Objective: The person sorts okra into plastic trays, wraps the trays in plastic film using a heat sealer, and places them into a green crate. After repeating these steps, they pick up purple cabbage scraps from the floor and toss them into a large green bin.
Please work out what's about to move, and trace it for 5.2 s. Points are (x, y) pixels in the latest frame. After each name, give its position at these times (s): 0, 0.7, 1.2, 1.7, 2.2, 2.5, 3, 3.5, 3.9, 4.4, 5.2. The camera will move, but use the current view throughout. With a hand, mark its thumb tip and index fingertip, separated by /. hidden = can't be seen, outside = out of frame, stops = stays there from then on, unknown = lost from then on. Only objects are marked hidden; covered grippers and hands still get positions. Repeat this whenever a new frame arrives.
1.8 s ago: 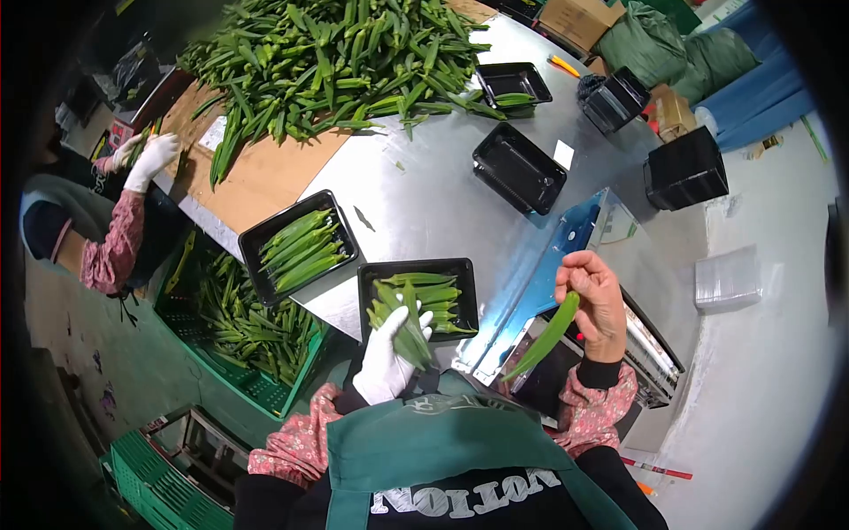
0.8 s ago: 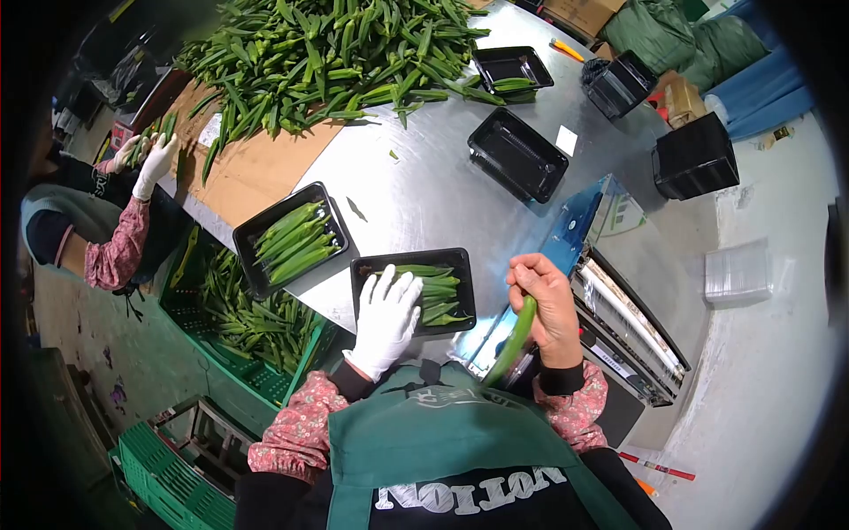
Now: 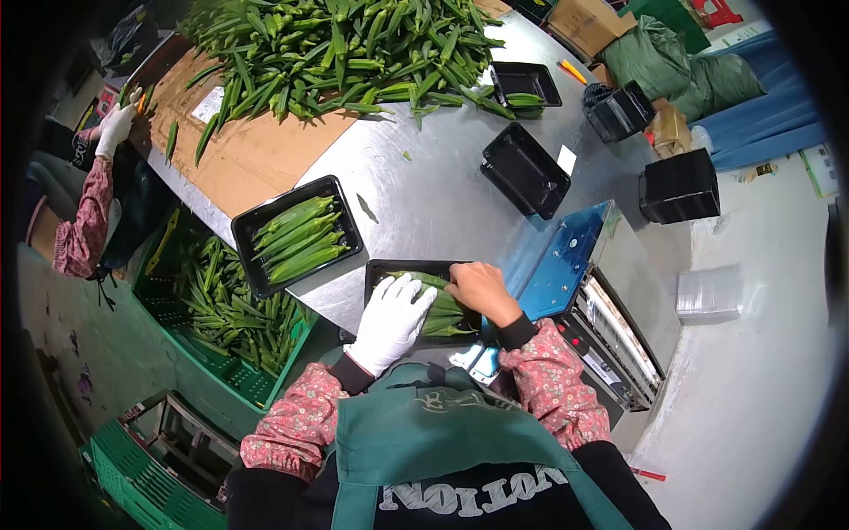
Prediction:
black plastic tray of okra: (422, 302) (422, 302) (422, 302) (422, 302) (422, 302) (422, 302) (422, 302) (422, 302) (425, 300) (430, 264) (441, 269)
long okra pod: (522, 352) (511, 353) (501, 363) (489, 333) (487, 320) (477, 311) (472, 297) hidden hidden hidden hidden
left hand: (423, 313)/(433, 291) (393, 315)/(389, 285) (229, 311)/(211, 294) (375, 324)/(357, 294) (409, 311)/(413, 293) (382, 320)/(382, 304) (268, 326)/(256, 309) (376, 328)/(357, 299) (376, 328)/(374, 303) (371, 305)/(367, 277) (398, 304)/(382, 273)
right hand: (451, 286)/(460, 281) (477, 289)/(471, 289) (492, 288)/(480, 293) (488, 301)/(482, 288) (483, 290)/(476, 279) (488, 281)/(475, 273) (494, 271)/(491, 268) (478, 281)/(463, 284) (472, 299)/(474, 286) (479, 263)/(493, 244) (434, 81)/(443, 86)

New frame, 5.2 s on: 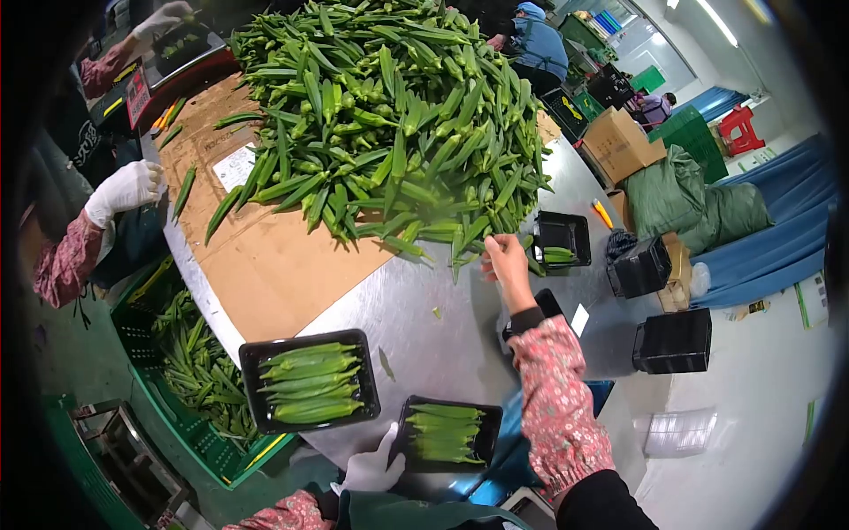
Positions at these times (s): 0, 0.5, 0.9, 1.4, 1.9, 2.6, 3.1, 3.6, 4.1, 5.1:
long okra pod: hidden (468, 243) (409, 341) (153, 375) hidden hidden hidden hidden hidden hidden
dark green okra pod: hidden hidden hidden hidden (467, 281) (428, 435) (405, 460) (437, 484) (437, 475) hidden
small okra pod: hidden hidden hidden hidden (483, 284) (450, 426) (453, 463) (470, 472) (471, 475) (530, 450)
left hand: (401, 460)/(390, 426) (401, 460)/(393, 424) (368, 363)/(375, 337) (135, 369)/(129, 362) (354, 398)/(355, 369) (412, 431)/(420, 418) (381, 451)/(408, 432) (441, 506)/(433, 455) (443, 497)/(431, 448) (455, 458)/(470, 445)
right hand: (487, 238)/(493, 242) (479, 273)/(488, 277) (444, 373)/(453, 355) (488, 260)/(490, 239) (482, 298)/(491, 279) (461, 443)/(442, 417) (472, 462)/(447, 446) (484, 476)/(463, 458) (507, 475)/(474, 460) (539, 451)/(536, 439)

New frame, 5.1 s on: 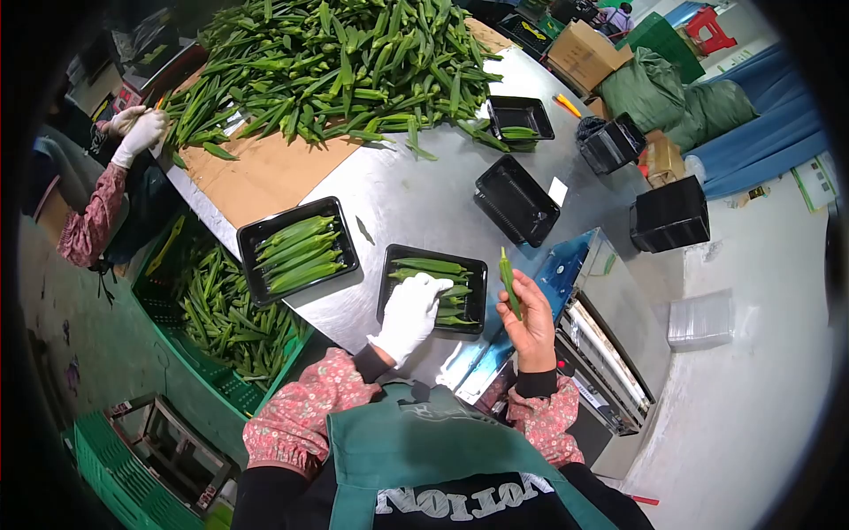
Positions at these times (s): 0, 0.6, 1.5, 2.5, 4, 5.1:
black plastic tray of okra: (432, 291) (432, 291) (432, 291) (428, 311) stops
small okra pod: (509, 284) (493, 275) hidden hidden hidden hidden
pointed okra pod: hidden hidden hidden (427, 297) (422, 294) (401, 295)
left hand: (435, 301)/(446, 285) (324, 276)/(327, 262) (385, 320)/(387, 288) (384, 326)/(380, 307) (403, 306)/(410, 300) (378, 288)/(402, 315)
right hand: (518, 281)/(514, 272) (505, 288)/(502, 273) (482, 288)/(489, 279) (458, 291)/(458, 283) (444, 289)/(431, 294) (427, 300)/(420, 301)

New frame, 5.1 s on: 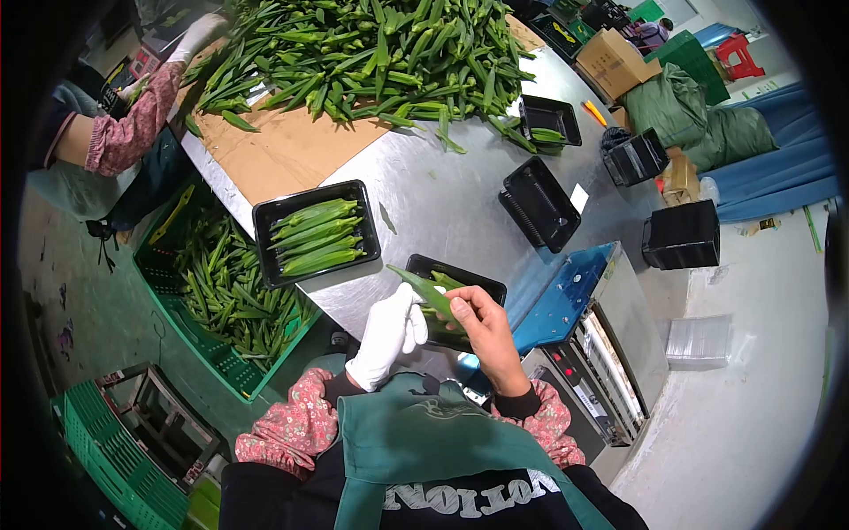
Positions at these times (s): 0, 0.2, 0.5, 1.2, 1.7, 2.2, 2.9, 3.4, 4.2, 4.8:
thick okra pod: hidden hidden hidden hidden hidden hidden (414, 185) (454, 284) (446, 306) (458, 303)
short okra pod: hidden hidden hidden hidden hidden hidden (449, 179) (417, 258) hidden hidden
left hand: (404, 284)/(425, 313) (416, 295)/(430, 314) (418, 302)/(428, 297) (410, 277)/(426, 285) (176, 297)/(186, 286) (298, 192)/(316, 190) (393, 219)/(355, 156) (414, 274)/(411, 246) (434, 326)/(435, 289) (438, 310)/(445, 287)
right hand: (454, 301)/(445, 300) (457, 300)/(445, 300) (435, 306)/(429, 301) (440, 284)/(428, 284) (457, 152)/(453, 156) (429, 119)/(422, 106) (430, 180)/(428, 171) (485, 274)/(483, 263) (483, 279)/(472, 276) (502, 291)/(490, 296)

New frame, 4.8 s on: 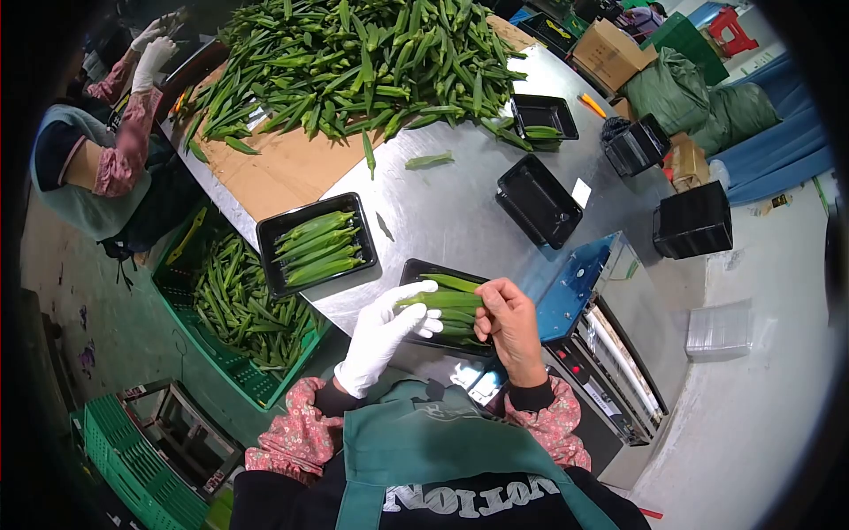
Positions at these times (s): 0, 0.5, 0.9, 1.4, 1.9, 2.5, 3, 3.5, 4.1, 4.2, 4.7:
black plastic tray of okra: (447, 306) (447, 306) (447, 306) (447, 306) (451, 306) (350, 241) (254, 165) (259, 157) stops
black plastic tray of okra: (317, 245) (317, 245) (317, 245) (317, 245) (317, 245) (317, 245) (317, 245) (327, 252) (433, 318) (441, 325) (460, 340)
thick okra pod: (444, 301) (459, 293) (465, 282) (452, 281) (460, 282) (348, 205) hidden hidden hidden hidden hidden
left hand: (422, 308)/(431, 286) (420, 300)/(440, 324) (432, 312)/(448, 350) (391, 321)/(376, 304) (402, 326)/(397, 296) (279, 278)/(283, 276) (221, 193)/(217, 199) (292, 279)/(283, 271) (388, 327)/(383, 308) (401, 351)/(391, 328) (306, 319)/(315, 318)
right hand: (488, 288)/(478, 293) (478, 288)/(465, 281) (458, 292)/(446, 285) (480, 297)/(483, 285) (495, 297)/(502, 288) (489, 275)/(487, 262) (467, 285)/(462, 281) (456, 300)/(453, 295) (498, 371)/(493, 358) (504, 382)/(497, 372) (482, 343)/(473, 334)

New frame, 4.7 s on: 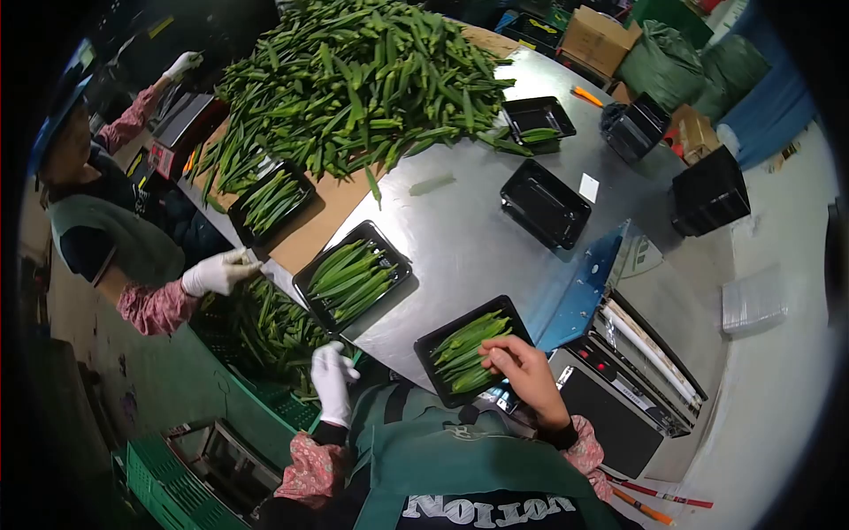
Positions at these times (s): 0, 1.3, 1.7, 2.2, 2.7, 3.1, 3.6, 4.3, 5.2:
black plastic tray of okra: (474, 351) (683, 322) (676, 321) (684, 325) (684, 325) (684, 325) (682, 323) (655, 411) (620, 444)
clear plastic film sheet: hidden hidden hidden hidden hidden (692, 312) (685, 321) (670, 411) (637, 443)
left hand: (331, 347)/(340, 345) (665, 303)/(657, 296) (670, 312)/(654, 302) (617, 318)/(635, 323) (650, 313)/(647, 317) (678, 236)/(677, 235) (689, 269)/(676, 272) (668, 369)/(657, 384) (591, 402)/(590, 418)
right hand: (493, 352)/(485, 345) (719, 358)/(715, 353) (699, 354)/(700, 349) (702, 411)/(702, 399) (701, 401)/(698, 398) (736, 316)/(728, 315) (715, 327)/(700, 340) (695, 421)/(676, 450) (676, 459)/(672, 472)

